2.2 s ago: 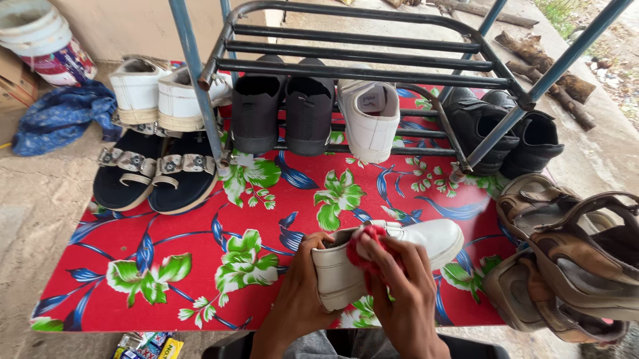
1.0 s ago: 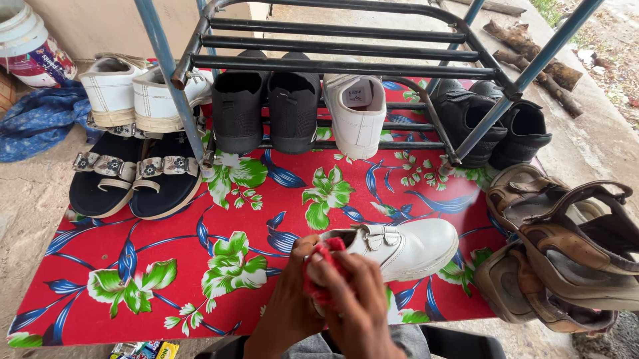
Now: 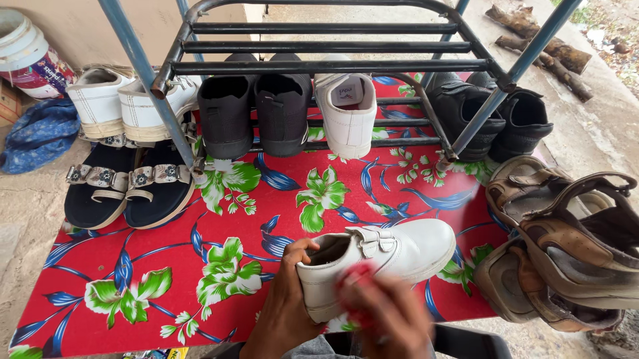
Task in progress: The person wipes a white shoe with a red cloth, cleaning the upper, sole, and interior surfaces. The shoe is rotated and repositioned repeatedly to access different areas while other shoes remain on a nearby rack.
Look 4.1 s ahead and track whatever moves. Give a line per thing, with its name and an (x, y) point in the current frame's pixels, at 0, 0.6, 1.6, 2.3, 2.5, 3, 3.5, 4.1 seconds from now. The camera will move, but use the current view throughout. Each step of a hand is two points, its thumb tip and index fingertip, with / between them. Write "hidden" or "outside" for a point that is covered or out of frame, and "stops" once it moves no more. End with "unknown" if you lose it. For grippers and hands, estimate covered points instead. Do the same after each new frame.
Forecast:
red cloth: (355, 285) (345, 298) (350, 296) (319, 304) (338, 295) (412, 260) (355, 269) (315, 289)
left hand: (336, 309)/(309, 250) (339, 310)/(309, 250) (335, 302)/(306, 256) (336, 292)/(309, 238) (342, 304)/(306, 244) (336, 308)/(306, 241) (337, 306)/(305, 243) (338, 301)/(325, 267)
right hand: (362, 309)/(358, 276) (341, 308)/(344, 293) (355, 291)/(358, 276) (319, 325)/(317, 303) (345, 310)/(344, 294) (413, 274)/(411, 257) (357, 287)/(355, 268) (320, 310)/(313, 288)

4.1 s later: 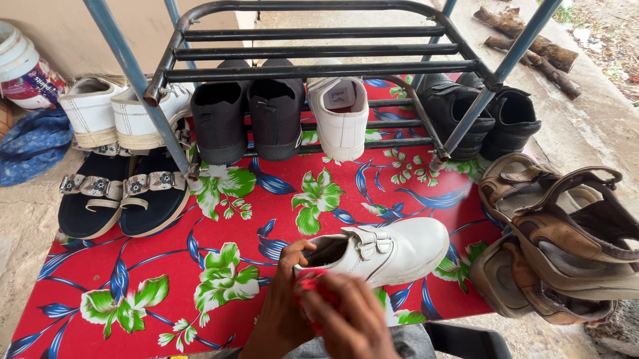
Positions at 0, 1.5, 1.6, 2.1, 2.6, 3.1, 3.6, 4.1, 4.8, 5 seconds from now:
white velcro-strap shoe: (370, 258) (363, 256) (356, 255) (360, 254) (347, 264) (352, 263) (355, 261) (371, 252) (355, 260) (365, 252)
red cloth: (312, 291) (383, 241) (369, 248) (439, 263) (421, 249) (390, 250) (414, 245) (359, 279) (403, 265) (363, 286)
left hand: (336, 303)/(321, 270) (386, 314)/(331, 247) (393, 313)/(331, 254) (369, 317)/(318, 252) (302, 277)/(295, 245) (333, 301)/(309, 263) (335, 302)/(307, 266) (323, 291)/(306, 263) (336, 300)/(312, 267) (332, 297)/(308, 264)
right hand: (317, 313)/(309, 290) (388, 253)/(390, 225) (373, 275)/(368, 243) (429, 272)/(429, 246) (423, 264)/(418, 231) (381, 253)/(388, 238) (413, 248)/(405, 235) (311, 302)/(302, 285) (393, 268)/(392, 256) (318, 301)/(317, 275)

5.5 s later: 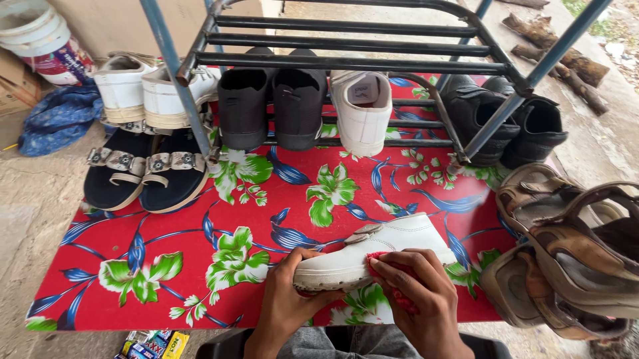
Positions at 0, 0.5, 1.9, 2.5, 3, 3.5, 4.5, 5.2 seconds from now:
white velcro-strap shoe: (367, 253) (371, 251) (365, 258) (382, 252) (357, 258) (366, 256) (366, 255) (366, 265)
red cloth: (389, 279) (358, 276) (412, 249) (349, 259) (371, 261) (399, 251) (433, 243) (432, 241)
left hand: (345, 293)/(321, 258) (317, 279)/(315, 260) (343, 297)/(319, 260) (332, 285)/(317, 268) (345, 296)/(318, 260) (344, 293)/(317, 259) (344, 294)/(317, 263) (328, 303)/(318, 277)
right hand: (383, 281)/(374, 258) (301, 312)/(290, 288) (407, 248)/(404, 232) (310, 302)/(293, 278) (370, 270)/(363, 256) (394, 261)/(389, 246) (427, 237)/(430, 221) (417, 232)/(422, 215)

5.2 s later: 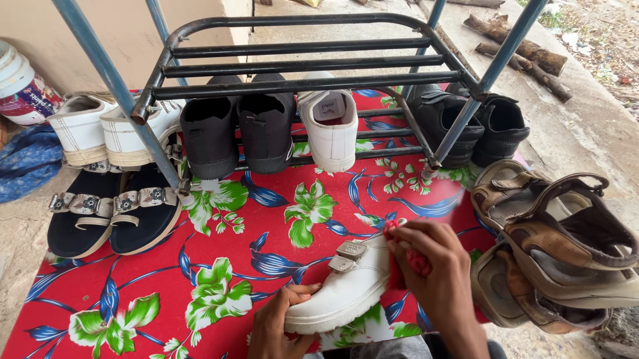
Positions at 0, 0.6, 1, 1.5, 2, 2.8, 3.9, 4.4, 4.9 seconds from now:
white velcro-strap shoe: (351, 281) (355, 279) (358, 279) (355, 269) (357, 268) (356, 269) (355, 269) (356, 266) (360, 263)
red cloth: (407, 253) (424, 258) (428, 260) (405, 288) (372, 297) (350, 276) (441, 288) (338, 322) (331, 271)
left hand: (317, 326)/(303, 301) (318, 327)/(305, 301) (317, 339)/(310, 306) (345, 337)/(306, 260) (342, 323)/(305, 258) (344, 323)/(305, 259) (340, 327)/(301, 256) (338, 314)/(290, 252) (344, 327)/(291, 255)
right hand: (393, 246)/(395, 228) (412, 251)/(419, 225) (419, 253)/(423, 231) (392, 278)/(397, 259) (371, 310)/(367, 290) (366, 302)/(361, 276) (422, 285)/(438, 271) (343, 335)/(336, 307) (331, 283)/(321, 256)

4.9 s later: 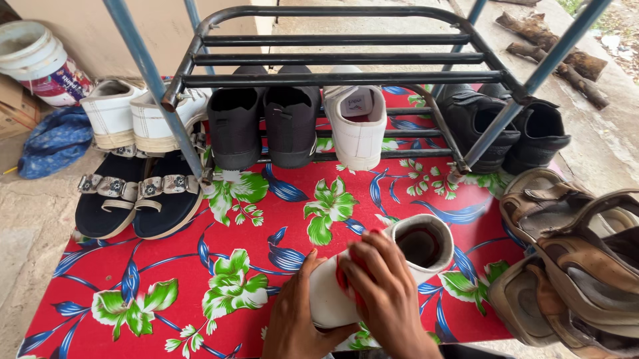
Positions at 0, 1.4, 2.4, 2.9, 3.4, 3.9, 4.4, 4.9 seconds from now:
white velcro-strap shoe: (379, 265) (382, 264) (378, 267) (372, 273) (373, 267) (374, 269) (364, 265) (345, 250)
red cloth: (351, 271) (320, 270) (337, 289) (376, 267) (373, 305) (411, 269) (429, 292) (379, 269)
left hand: (360, 328)/(310, 251) (356, 323)/(294, 247) (339, 324)/(299, 251) (355, 330)/(300, 252) (355, 325)/(309, 254) (354, 324)/(318, 258) (335, 320)/(311, 246) (317, 252)/(317, 221)
right hand: (350, 283)/(343, 256) (338, 293)/(329, 259) (342, 327)/(335, 299) (383, 297)/(380, 259) (360, 305)/(361, 307) (396, 291)/(403, 267) (428, 297)/(430, 287) (370, 291)/(376, 270)

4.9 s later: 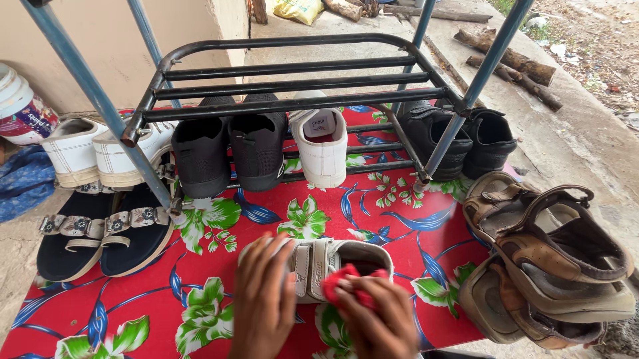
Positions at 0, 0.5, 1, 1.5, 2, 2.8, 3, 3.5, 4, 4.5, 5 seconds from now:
red cloth: (349, 285) (396, 304) (395, 298) (388, 275) (400, 286) (390, 275) (396, 301) (393, 292) (389, 280) (405, 291) (397, 299)
left hand: (288, 274)/(286, 243) (303, 267)/(296, 237) stops
right hand: (343, 307)/(345, 286) (381, 320)/(377, 303) (386, 310)/(392, 291) (392, 290)/(391, 265) (406, 287)/(405, 263) (392, 289)/(390, 266) (405, 303)/(399, 282) (398, 295)/(393, 267) (390, 255)/(377, 238) (408, 275)/(395, 247) (378, 312)/(387, 270)

